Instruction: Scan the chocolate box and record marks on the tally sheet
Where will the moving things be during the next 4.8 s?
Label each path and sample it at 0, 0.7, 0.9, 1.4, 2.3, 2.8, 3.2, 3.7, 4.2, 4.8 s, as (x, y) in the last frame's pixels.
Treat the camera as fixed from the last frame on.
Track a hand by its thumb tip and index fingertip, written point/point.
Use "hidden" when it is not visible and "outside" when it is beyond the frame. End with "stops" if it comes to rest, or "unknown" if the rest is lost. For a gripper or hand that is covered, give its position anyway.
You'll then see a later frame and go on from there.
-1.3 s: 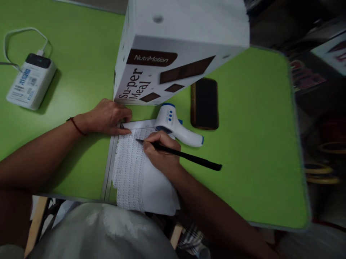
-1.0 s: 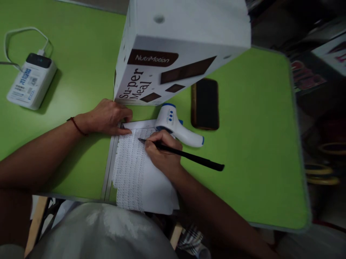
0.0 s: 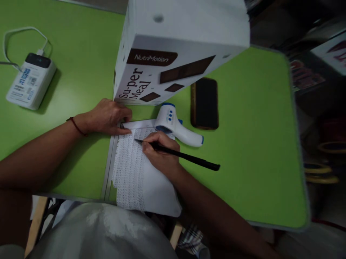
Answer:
black pen: (177, 154) (179, 155) (179, 154) (183, 159) (154, 160) stops
white and blue handheld scanner: (175, 126) (175, 126) (175, 126) (175, 126) (163, 121) (225, 118) (181, 120) stops
white NutriMotion chocolate box: (170, 51) (170, 51) (170, 51) (170, 51) (157, 62) (159, 77) (164, 81) stops
left hand: (128, 131)/(123, 123) (129, 132)/(124, 123) (128, 132)/(124, 123) (128, 132)/(124, 123) (126, 102)/(115, 57) (128, 106)/(120, 80) (130, 113)/(124, 83) stops
right hand: (145, 144)/(145, 148) (146, 144)/(148, 149) (146, 143)/(148, 147) (148, 141)/(148, 147) (167, 132)/(169, 118) (179, 139)/(183, 129) (157, 139)/(153, 132) (151, 139)/(152, 132) (153, 139)/(152, 132) (156, 139)/(154, 133)

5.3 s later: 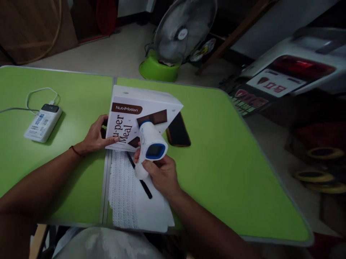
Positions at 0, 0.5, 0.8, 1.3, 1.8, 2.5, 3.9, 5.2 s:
black pen: (140, 177) (140, 177) (140, 177) (136, 160) (154, 163) (154, 164) stops
white and blue handheld scanner: (149, 146) (148, 141) (146, 139) (151, 143) stops
white NutriMotion chocolate box: (140, 117) (132, 102) (134, 103) stops
left hand: (119, 139)/(114, 118) (114, 127)/(102, 106) (118, 132)/(113, 128) (121, 150)/(119, 146) (122, 147)/(119, 144) (122, 152)/(119, 144) stops
right hand: (137, 160)/(138, 156) (147, 149)/(149, 140) (143, 154)/(142, 149) (139, 156)/(135, 146) (139, 156)/(134, 153) (135, 157)/(136, 161) (135, 158)/(136, 161) (138, 158)/(138, 162)

